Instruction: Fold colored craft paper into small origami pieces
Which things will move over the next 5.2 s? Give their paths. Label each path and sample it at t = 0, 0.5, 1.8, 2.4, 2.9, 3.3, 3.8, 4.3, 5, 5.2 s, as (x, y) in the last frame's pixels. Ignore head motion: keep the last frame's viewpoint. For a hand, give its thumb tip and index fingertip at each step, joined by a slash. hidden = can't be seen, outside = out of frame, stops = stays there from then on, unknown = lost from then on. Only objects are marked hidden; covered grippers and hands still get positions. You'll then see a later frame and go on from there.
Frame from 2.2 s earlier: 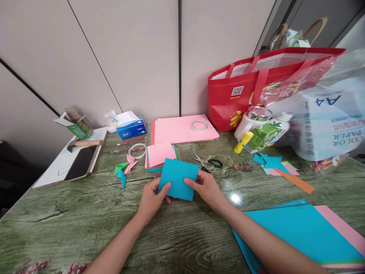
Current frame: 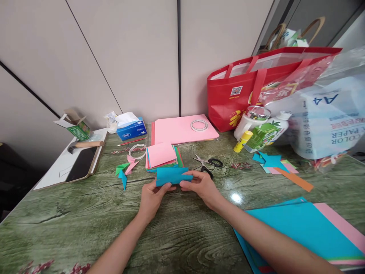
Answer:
small blue paper square: (173, 177) (176, 180) (177, 183) (177, 183) (176, 182) (176, 183) (177, 189) (176, 188) (177, 193) (177, 195)
left hand: (172, 185)/(173, 184) (169, 182)/(159, 164) unknown
right hand: (182, 183)/(182, 178) (181, 180)/(185, 171) (183, 181)/(181, 175) (183, 180)/(182, 175) (184, 177)/(185, 174) (184, 178)/(186, 177) (182, 182)/(183, 179) (182, 181)/(181, 177) (182, 184)/(181, 184) (181, 186)/(180, 187)

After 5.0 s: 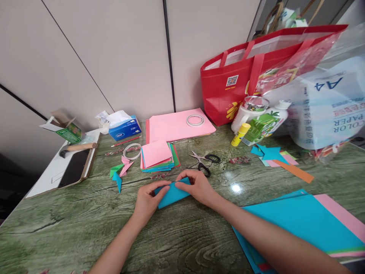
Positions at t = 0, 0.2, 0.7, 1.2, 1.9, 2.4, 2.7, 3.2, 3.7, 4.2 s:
small blue paper square: (173, 194) (173, 197) (175, 209) (172, 192) (171, 191) (174, 194) stops
left hand: (169, 188)/(171, 185) (169, 187)/(172, 184) (175, 197)/(178, 204) (169, 188)/(169, 198) (165, 187)/(166, 193) (170, 188)/(168, 199) stops
right hand: (177, 184)/(177, 185) (177, 187)/(176, 187) (177, 196)/(176, 197) (175, 191)/(172, 174) (175, 187)/(181, 189) (177, 182)/(180, 183) (178, 180)/(183, 184) (180, 180)/(181, 182) (180, 180)/(181, 182) (182, 175)/(181, 179)

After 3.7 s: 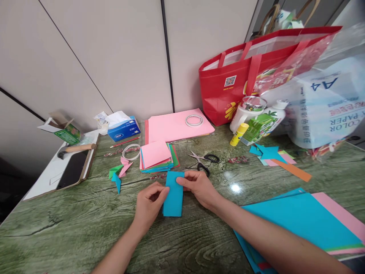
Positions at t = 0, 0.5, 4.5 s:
right hand: (179, 180)/(180, 183) (181, 175)/(180, 180) (184, 177)/(182, 175)

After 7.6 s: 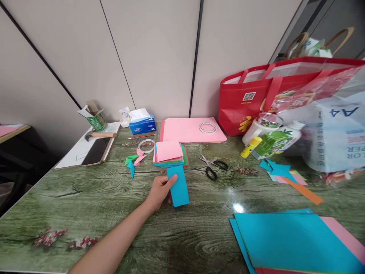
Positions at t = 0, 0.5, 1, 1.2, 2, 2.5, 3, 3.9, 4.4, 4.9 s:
small blue paper square: (179, 186) (179, 188) (182, 188) (182, 193) (182, 190) (183, 192) (183, 192) (183, 191) (185, 195) (184, 189)
left hand: (177, 177)/(174, 191) (179, 178)/(175, 191) (179, 178)/(178, 186) (178, 178)/(180, 179) (179, 181)/(182, 180) (181, 183)/(182, 181) (180, 183)/(181, 182) (180, 181)/(180, 183) (183, 185)/(183, 187) (182, 181)/(181, 183)

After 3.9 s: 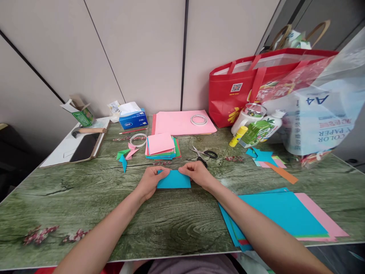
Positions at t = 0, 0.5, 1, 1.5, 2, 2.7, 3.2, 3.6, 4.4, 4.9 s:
small blue paper square: (174, 180) (176, 183) (176, 179) (173, 178) (177, 172) (173, 165) (173, 169) (172, 171) (171, 167) (173, 168)
left hand: (171, 171)/(172, 173) (175, 174)/(174, 177) (173, 171)/(172, 173) (170, 169)/(170, 171) (170, 168)/(170, 162) (171, 172)/(168, 174) (172, 172)/(172, 173) (171, 171)/(169, 165) (166, 167)/(167, 163) (169, 169)/(174, 170)
right hand: (178, 169)/(184, 177) (181, 174)/(179, 178) (188, 172)/(186, 174) (183, 165)/(182, 165) (182, 165)/(181, 169) (176, 175)/(176, 161) (174, 179)/(172, 164) (179, 174)/(174, 165) (186, 166)/(178, 162) (180, 170)/(178, 168)

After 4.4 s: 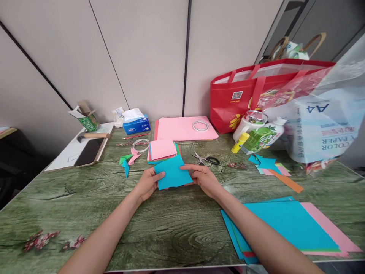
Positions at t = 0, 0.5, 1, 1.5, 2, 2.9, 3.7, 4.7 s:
small blue paper square: (173, 173) (175, 174) (177, 174) (176, 172) (176, 169) (176, 168) stops
left hand: (168, 173)/(169, 169) (172, 175)/(176, 176) (174, 179)/(173, 167) (173, 174)/(173, 170) (173, 168)/(174, 166) stops
right hand: (189, 172)/(180, 168) (182, 177)/(180, 175) (182, 174)/(184, 171) (180, 172)/(181, 166) (181, 170)/(179, 164) (181, 170)/(180, 165) (183, 165)/(183, 163) (178, 172)/(184, 157)

